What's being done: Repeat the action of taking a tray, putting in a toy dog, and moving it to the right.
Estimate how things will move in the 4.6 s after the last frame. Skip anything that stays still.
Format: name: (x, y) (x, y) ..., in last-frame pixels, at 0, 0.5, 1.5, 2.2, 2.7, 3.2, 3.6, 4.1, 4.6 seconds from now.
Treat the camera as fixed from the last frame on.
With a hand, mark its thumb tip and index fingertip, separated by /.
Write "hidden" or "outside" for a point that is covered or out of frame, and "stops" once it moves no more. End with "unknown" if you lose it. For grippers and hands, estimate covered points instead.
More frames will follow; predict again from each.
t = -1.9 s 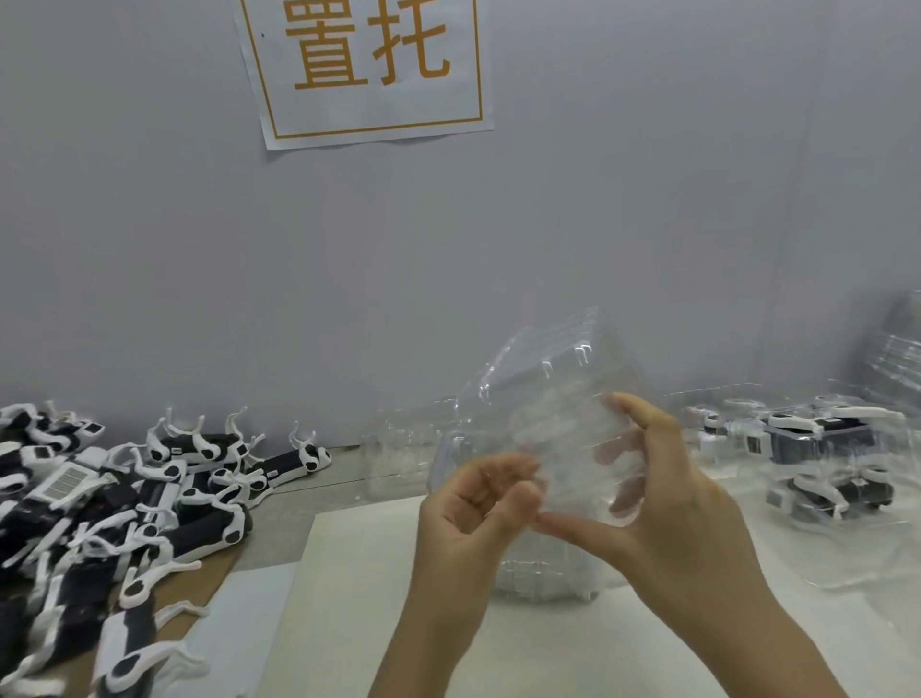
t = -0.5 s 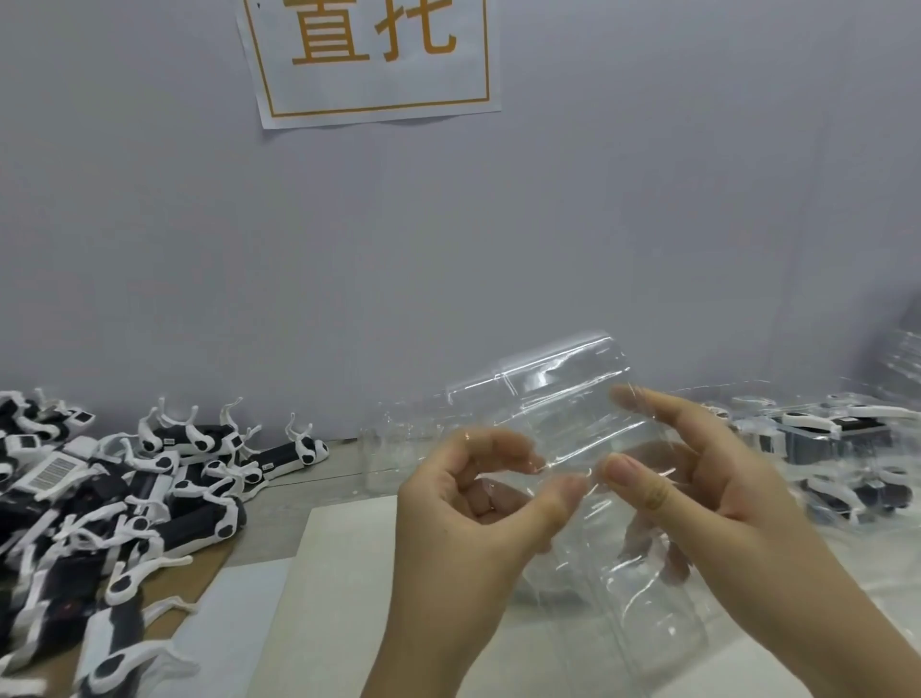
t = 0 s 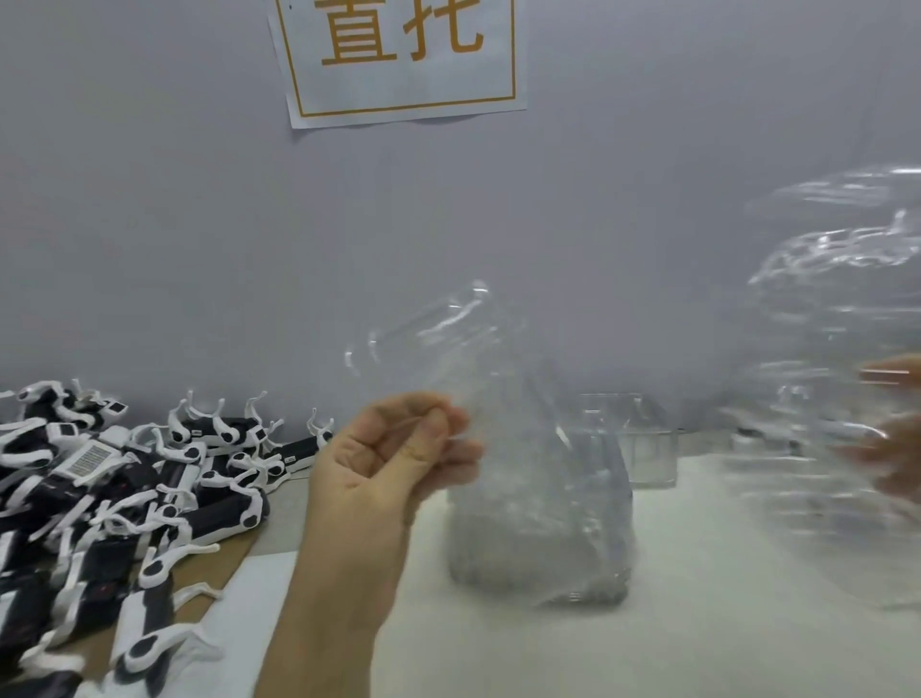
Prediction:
clear plastic tray: (482, 432) (270, 426) (532, 339) (755, 285) (830, 304) hidden hidden hidden (508, 689)
clear plastic tray: (577, 460) (556, 448) hidden hidden hidden hidden hidden hidden hidden
clear plastic tray: (478, 436) (264, 431) (503, 379) (537, 416) (536, 471) hidden hidden hidden hidden
left hand: (443, 434)/(456, 411) (232, 409)/(241, 394) (426, 391)/(484, 408) (582, 443)/(538, 413) (623, 504)/(587, 454) unknown

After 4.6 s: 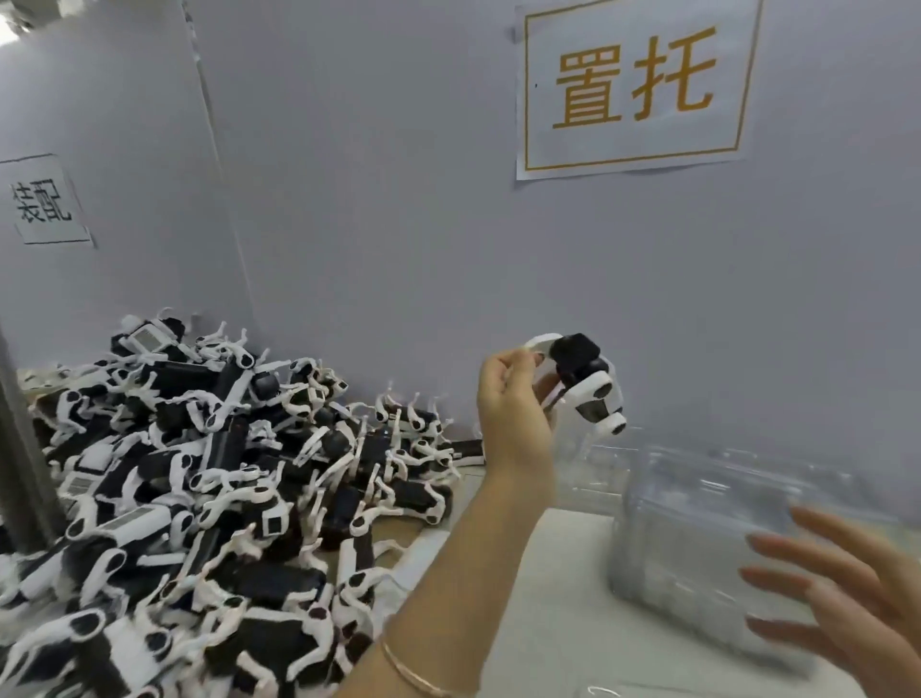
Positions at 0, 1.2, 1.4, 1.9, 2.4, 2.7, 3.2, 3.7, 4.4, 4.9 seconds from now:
clear plastic tray: (648, 691) (648, 691) (648, 691) (648, 691) (648, 691) (648, 691) (648, 691) outside outside outside
black and white toy dog: hidden (747, 521) (725, 500) (778, 538) (837, 547) (842, 591) (765, 512) (816, 582) (799, 644) (798, 684)

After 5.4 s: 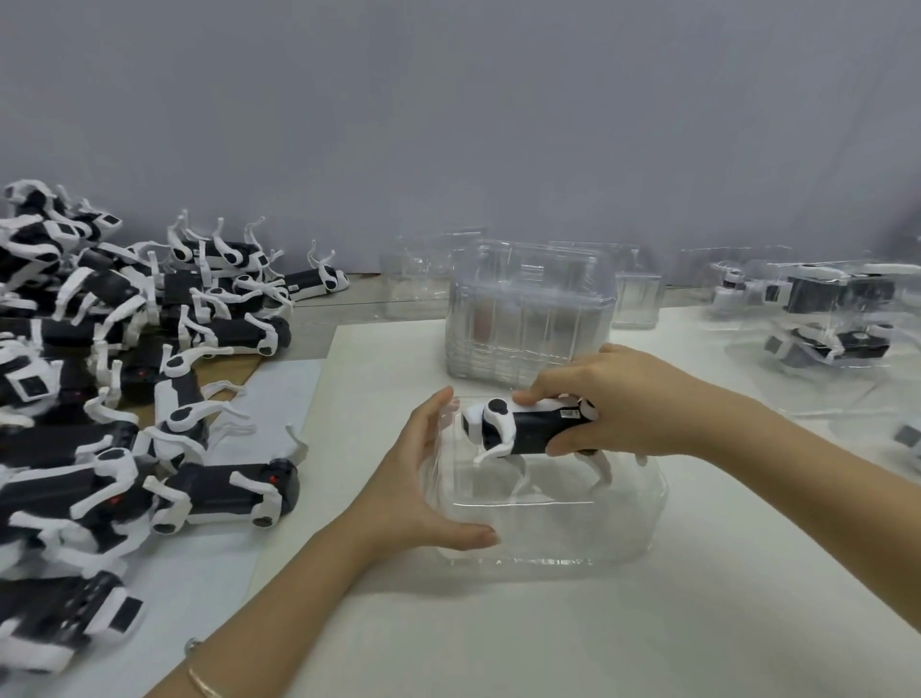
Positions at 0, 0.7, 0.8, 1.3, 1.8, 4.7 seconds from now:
clear plastic tray: (547, 489) (558, 479) (560, 479) (560, 459) (569, 413) outside
black and white toy dog: (532, 427) (546, 443) (548, 443) (576, 422) (600, 390) outside
left hand: (499, 543)/(460, 391) (498, 529)/(472, 396) (500, 527)/(490, 417) (533, 407)/(497, 354) (551, 405)/(490, 319) outside/(775, 385)
right hand: (541, 440)/(507, 393) (560, 477)/(541, 430) (547, 473)/(529, 428) (603, 409)/(608, 362) (628, 416)/(654, 350) outside

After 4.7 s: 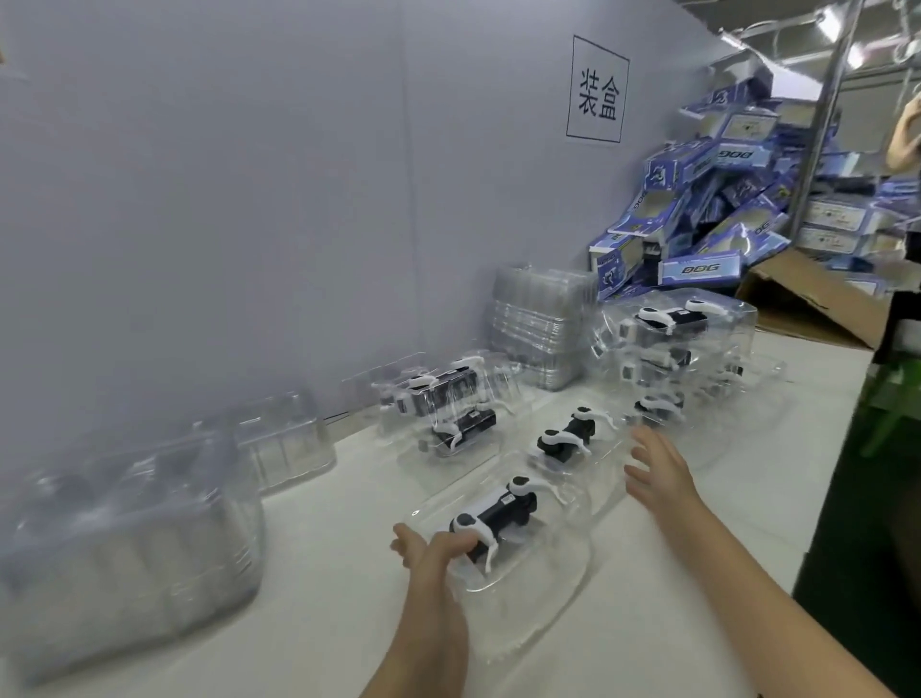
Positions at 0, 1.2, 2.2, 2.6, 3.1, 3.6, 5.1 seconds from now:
clear plastic tray: (504, 561) (460, 517) stops
stack of clear plastic trays: (129, 554) (129, 554) (62, 558) (36, 569) (56, 585) outside outside
black and white toy dog: (497, 518) (435, 508) stops
clear plastic tray: hidden hidden hidden hidden hidden (260, 500) outside
small bunch of clear plastic trays: hidden hidden hidden hidden hidden (246, 505) outside
left hand: (479, 555)/(405, 503) outside (13, 540)/(19, 524) (33, 529)/outside (81, 526)/(43, 529) outside outside
right hand: (627, 430)/(624, 430) (364, 412)/(354, 407) outside/(147, 449) (21, 568)/(139, 417) (55, 575)/(143, 439) (209, 520)/(256, 417) outside

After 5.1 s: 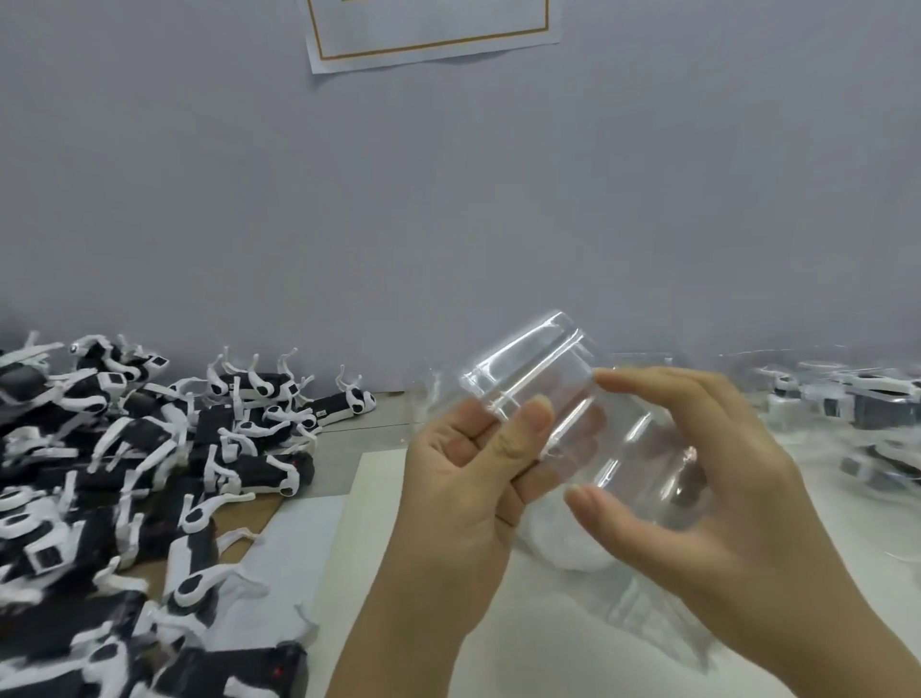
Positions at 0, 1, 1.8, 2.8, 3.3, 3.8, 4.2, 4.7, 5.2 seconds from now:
clear plastic tray: (597, 475) (604, 466) (597, 451) (613, 491) (563, 564) (530, 612) stops
small bunch of clear plastic trays: (583, 479) (586, 473) (579, 458) (590, 499) (579, 465) (574, 446) (570, 436) (556, 451) (558, 412)
left hand: (551, 406)/(559, 398) (537, 417)/(554, 386) (564, 428)/(553, 368) (554, 435)/(555, 399) unknown
right hand: (576, 517)/(584, 374) (607, 511)/(638, 354) (613, 507)/(668, 341) (711, 459)/(655, 371) unknown

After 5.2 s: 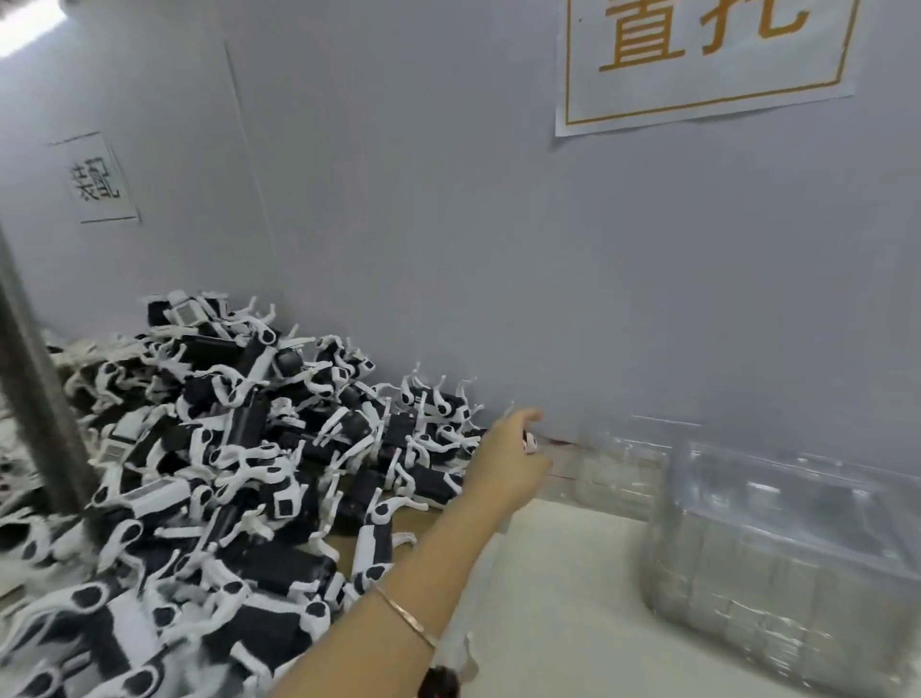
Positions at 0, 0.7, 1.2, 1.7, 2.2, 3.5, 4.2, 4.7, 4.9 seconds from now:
black and white toy dog: (432, 484) (432, 484) (534, 502) (805, 550) (832, 637) (837, 640) (867, 583) (912, 595) outside

